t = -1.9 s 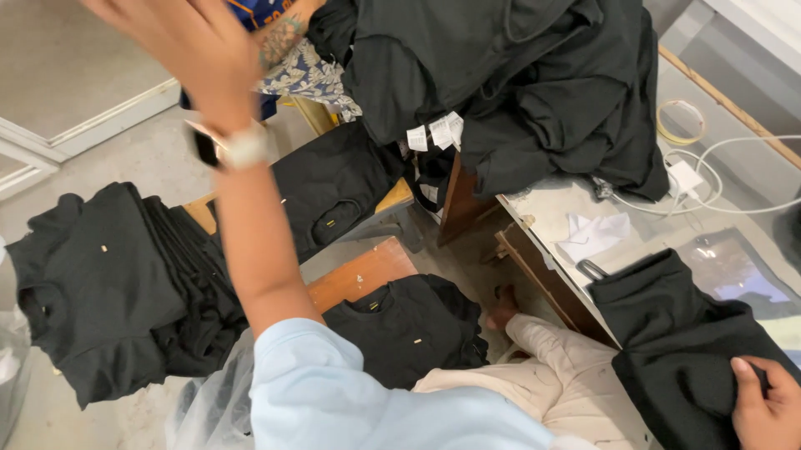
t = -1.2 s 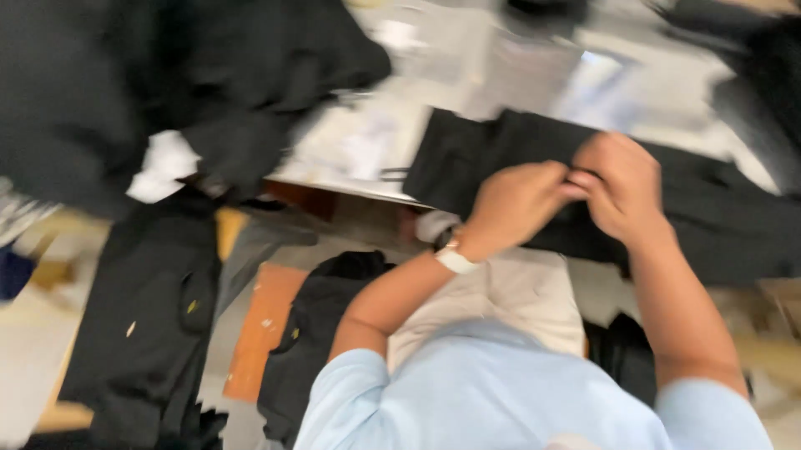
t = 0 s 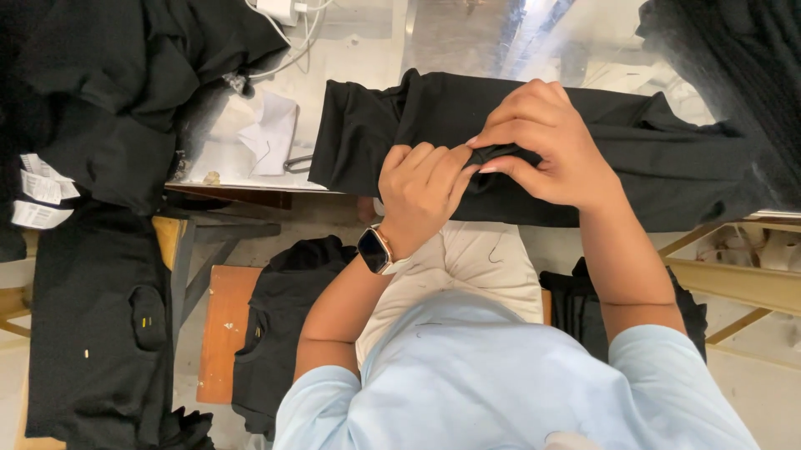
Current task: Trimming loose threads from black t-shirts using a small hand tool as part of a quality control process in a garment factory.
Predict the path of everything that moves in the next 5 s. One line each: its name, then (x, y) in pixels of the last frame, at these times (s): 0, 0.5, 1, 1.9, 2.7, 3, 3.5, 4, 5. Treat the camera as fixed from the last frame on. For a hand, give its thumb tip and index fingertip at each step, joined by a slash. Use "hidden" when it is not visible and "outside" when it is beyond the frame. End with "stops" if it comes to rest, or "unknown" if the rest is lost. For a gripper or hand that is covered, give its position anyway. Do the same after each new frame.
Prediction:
left hand: (475, 161)/(465, 154) (476, 165)/(466, 155) (467, 155)/(483, 155) (503, 188)/(494, 183) (493, 184)/(497, 196) (495, 190)/(500, 202) (495, 195)/(500, 206) (491, 195)/(496, 206) (488, 193)/(490, 212)
right hand: (481, 161)/(474, 144) (485, 164)/(483, 151) (506, 174)/(513, 170) (506, 175)/(510, 170) (516, 185)/(510, 189) (511, 194)/(515, 193) (513, 195)/(515, 198) (511, 199)/(513, 200) (502, 203)/(507, 202)

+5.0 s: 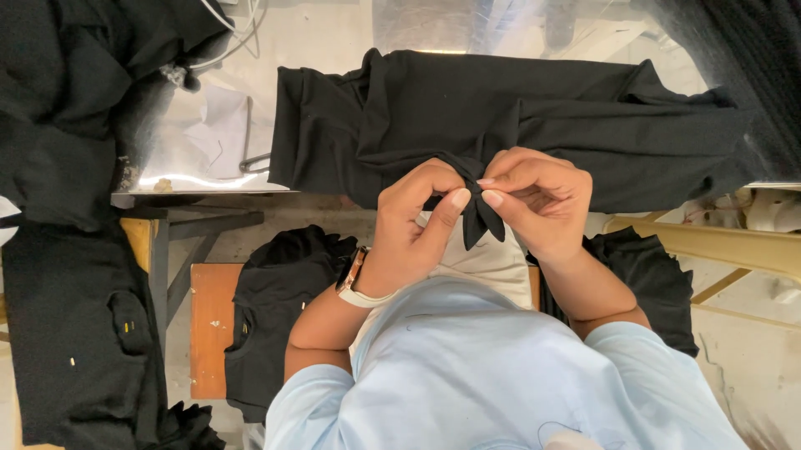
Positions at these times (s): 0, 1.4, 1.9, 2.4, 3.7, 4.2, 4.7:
black t-shirt: (501, 131) (501, 130) (501, 130) (503, 131) hidden hidden (549, 149)
right hand: (480, 192)/(485, 191) (478, 201)/(483, 194) (486, 199)/(487, 192) (496, 219)/(480, 177) unknown

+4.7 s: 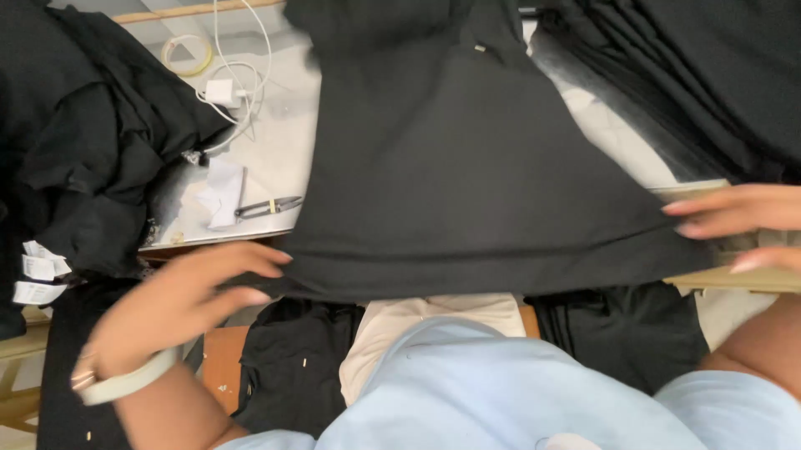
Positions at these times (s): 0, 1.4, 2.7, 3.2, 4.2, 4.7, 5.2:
black t-shirt: (457, 169) outside (560, 306) stops
black t-shirt: (298, 363) hidden (277, 390) (278, 372) (371, 274) (456, 185) (450, 161)
left hand: (263, 294)/(279, 277) (682, 311)/(693, 326) (340, 351)/(339, 346) (338, 331)/(343, 314) (421, 194)/(410, 155) (272, 177)/(280, 152) unknown
right hand: (737, 268)/(683, 227) outside (778, 227)/(748, 190) (341, 360)/(298, 337) unknown

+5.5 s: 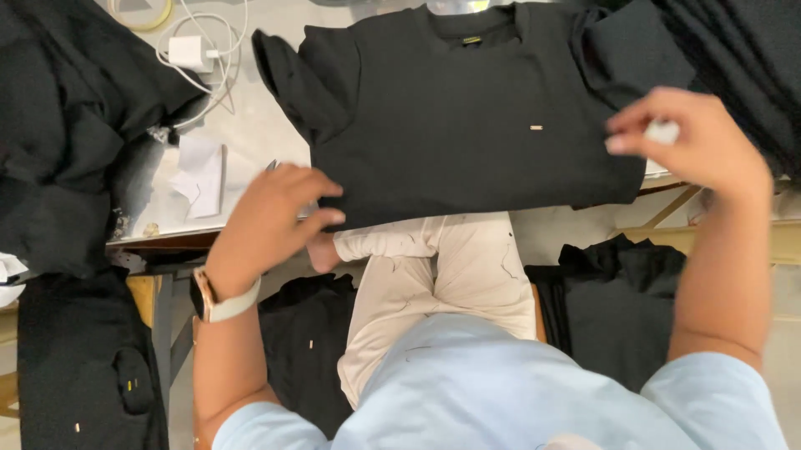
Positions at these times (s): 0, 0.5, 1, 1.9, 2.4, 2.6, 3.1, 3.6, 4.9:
black t-shirt: (476, 125) (475, 122) (466, 117) (465, 110) (465, 112) (468, 117) (476, 119) (479, 124) (472, 122)
black thread snips: (270, 167) (270, 167) (270, 167) (270, 167) (270, 167) (270, 167) (259, 192) (387, 148) (338, 77)
left hand: (338, 212)/(338, 194) (372, 20)/(379, 4) (370, 35)/(356, 47) (367, 37)/(368, 45) (398, 51)/(404, 62) (363, 33)/(373, 42) (247, 189)/(242, 198) (396, 156)/(378, 135) (337, 81)/(344, 91)
right hand: (610, 148)/(611, 131) (417, 34)/outside (419, 79)/(442, 6) (417, 85)/(435, 9) (412, 94)/(417, 27) (410, 93)/(415, 25) (431, 64)/(441, 21) (456, 147)/(473, 105) (479, 100)/(486, 91)

